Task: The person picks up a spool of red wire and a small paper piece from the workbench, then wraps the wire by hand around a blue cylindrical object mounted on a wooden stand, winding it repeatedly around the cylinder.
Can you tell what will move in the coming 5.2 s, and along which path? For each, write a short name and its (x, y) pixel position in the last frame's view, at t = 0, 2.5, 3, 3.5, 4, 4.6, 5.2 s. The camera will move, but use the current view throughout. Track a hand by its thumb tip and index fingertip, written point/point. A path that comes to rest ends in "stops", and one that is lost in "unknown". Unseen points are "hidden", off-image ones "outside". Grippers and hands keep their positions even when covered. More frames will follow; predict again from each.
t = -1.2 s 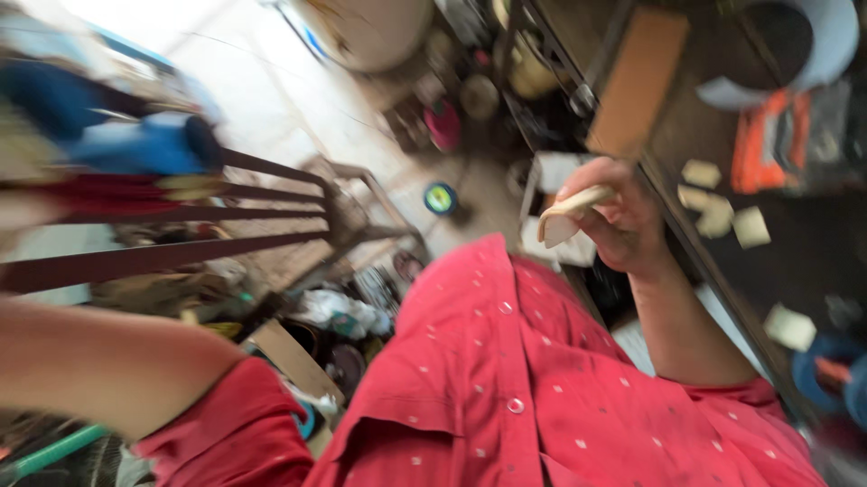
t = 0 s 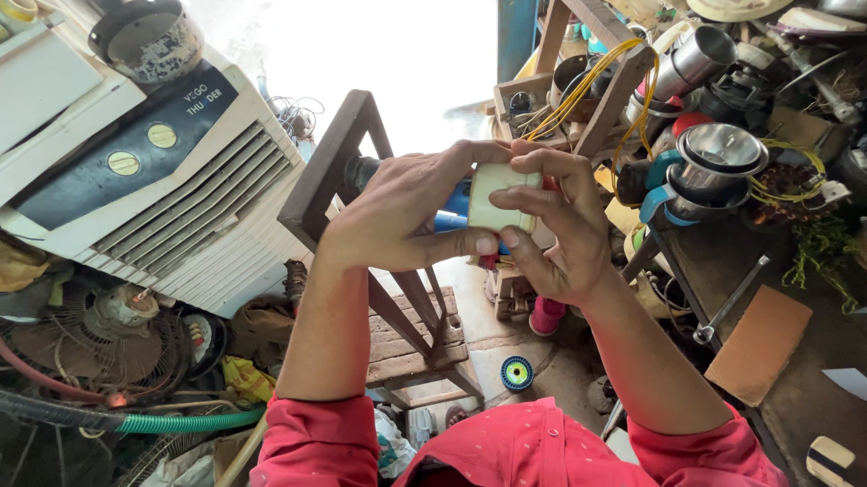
large curved cream plastic piece: (503, 198) hidden (439, 162) (453, 150) (463, 150) (469, 152) (478, 151)
small curved cream plastic piece with brown stripe: (833, 463) (634, 337) (460, 246) (460, 242) (467, 240) (470, 238) (479, 237)
right hand: (504, 228)/(498, 195) (641, 333)/(647, 319) (485, 236)/(465, 208) (454, 253)/(471, 196) (464, 251)/(478, 186) (473, 244)/(483, 191) (478, 248)/(485, 227)

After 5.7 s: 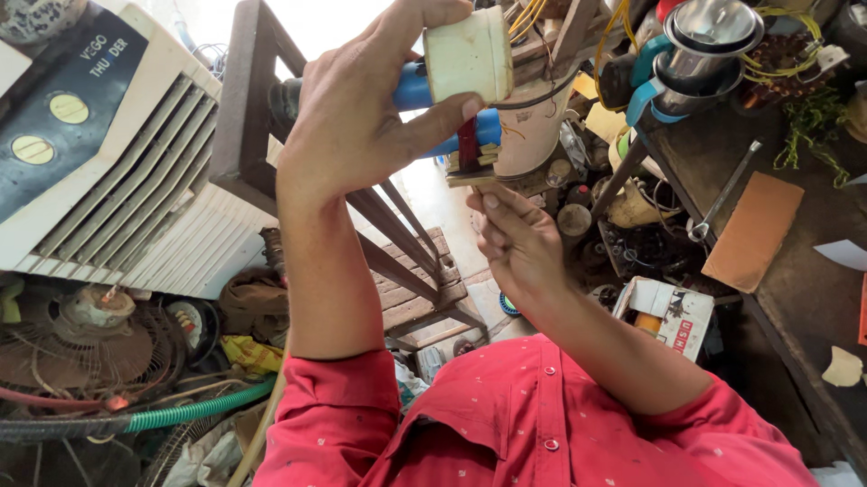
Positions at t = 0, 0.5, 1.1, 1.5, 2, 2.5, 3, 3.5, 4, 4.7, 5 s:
large curved cream plastic piece: (469, 58) (475, 59) (439, 59) (370, 61) (340, 65) (342, 65) (371, 61) (429, 60) (451, 70) (445, 55) (454, 64)
small curved cream plastic piece with brown stripe: (473, 179) (468, 171) (468, 171) (468, 171) (395, 192) (399, 190) (429, 185) (453, 169) stops
red copper winding wire: (467, 143) (463, 146) (463, 133) (408, 143) (374, 148) (374, 148) (404, 153) (439, 152) (446, 168) (450, 131) (432, 134)
left hand: (471, 105)/(449, 17) (484, 107)/(452, 15) (441, 110)/(412, 15) (386, 102)/(360, 10) (362, 104)/(338, 30) (359, 103)/(333, 23) (383, 99)/(353, 19) (445, 97)/(424, 12) (429, 129)/(418, 28) (431, 109)/(399, 36) (437, 114)/(418, 33)
right hand: (493, 204)/(486, 186) (531, 127)/(534, 95) (464, 29)/(462, 22) (435, 77)/(444, 80) (411, 235)/(417, 194) (420, 186)/(412, 161) (452, 189)/(431, 147) (485, 81)/(466, 95) (469, 92)/(467, 100) (469, 255)/(474, 262) (494, 13)/(503, 23)

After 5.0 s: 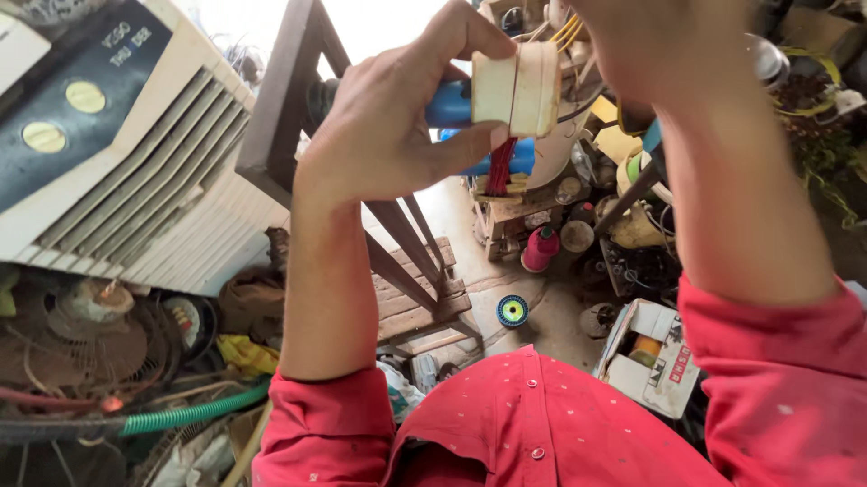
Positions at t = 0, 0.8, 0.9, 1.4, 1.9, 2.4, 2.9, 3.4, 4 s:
large curved cream plastic piece: (516, 89) (475, 73) (476, 63) (505, 60) (499, 48) (514, 62) (514, 69) (500, 79) (553, 74)
small curved cream plastic piece with brown stripe: (499, 198) (499, 198) (499, 198) (499, 198) (499, 198) (495, 177) (501, 179) (525, 228) (525, 228)
red copper winding wire: (501, 162) (474, 149) (463, 140) (494, 149) (501, 133) (501, 133) (501, 133) (489, 160) (528, 146)
left hand: (491, 137)/(484, 55) (465, 117)/(453, 26) (468, 112)/(454, 18) (486, 109)/outside (511, 74)/(507, 5) (526, 86)/(527, 6) (526, 97)/(522, 11) (517, 106)/(511, 18) (531, 117)/outside
right hand: (556, 39)/(563, 49) (490, 151)/(477, 156) (481, 250)/(483, 243) (511, 165)/(498, 154) (484, 225)/(492, 179) (522, 185)/(497, 156) (524, 190)/(491, 151) (515, 120)/(509, 84) (578, 280)/(591, 288)

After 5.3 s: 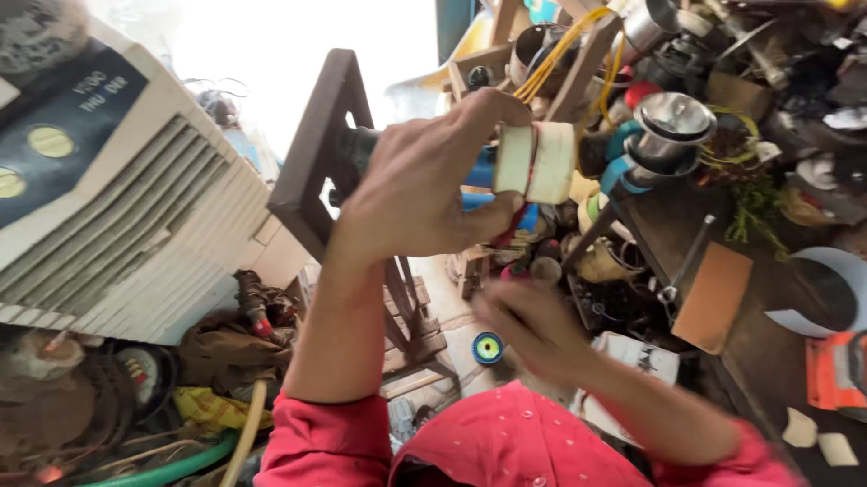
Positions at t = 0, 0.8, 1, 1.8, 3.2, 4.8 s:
large curved cream plastic piece: (534, 161) (522, 191) (536, 199) (538, 198) (531, 192) (517, 205)
red copper winding wire: (523, 203) (512, 222) (527, 225) (531, 216) (530, 196) (520, 208)
left hand: (517, 207)/(524, 120) (505, 234)/(512, 148) (507, 240)/(514, 155) (513, 241)/(522, 156) (507, 233)/(509, 150) (501, 247)/(510, 155)
right hand: (505, 299)/(511, 285) (487, 262)/(501, 258) (574, 245)/(572, 252) (504, 321)/(505, 318) (552, 333)/(558, 317) (488, 265)/(496, 246)

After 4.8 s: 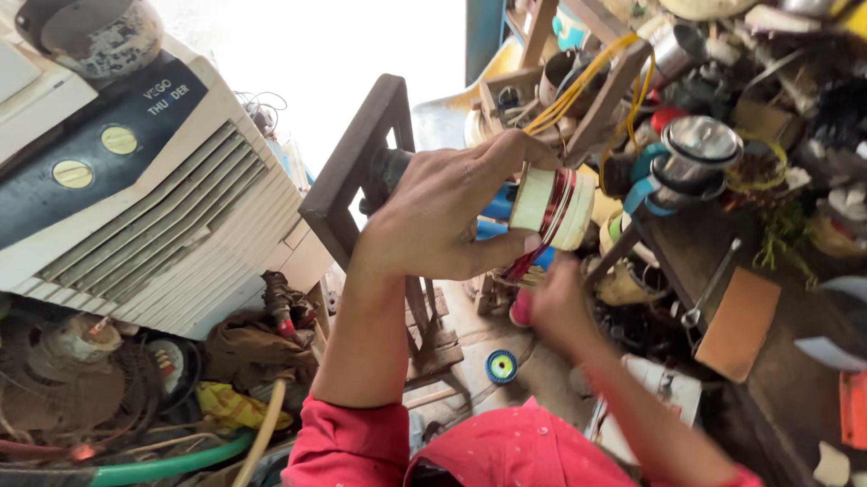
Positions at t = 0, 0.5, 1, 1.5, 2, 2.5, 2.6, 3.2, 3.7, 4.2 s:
large curved cream plastic piece: (553, 206) (571, 200) (586, 203) (588, 221) (595, 225) (584, 234) (580, 239) (560, 237) (545, 241) (537, 241)
red copper winding wire: (553, 212) (567, 206) (582, 211) (584, 227) (593, 231) (586, 237) (583, 239) (568, 232) (553, 230) (544, 234)
left hand: (535, 245)/(548, 158) (549, 238)/(568, 146) (566, 240)/(583, 156) (554, 258)/(577, 181) (559, 258)/(586, 179) (543, 267)/(564, 189) (538, 271)/(559, 193) (528, 273)/(545, 183) (515, 281)/(571, 195) (504, 279)/(522, 193)
right hand: (514, 272)/(522, 254) (532, 300)/(541, 293) (547, 326)/(543, 326) (582, 332)/(590, 329) (637, 302)/(637, 309) (627, 268)/(628, 276) (592, 206)/(595, 208) (521, 299)/(515, 270) (526, 344)/(535, 335) (525, 362)/(537, 363)

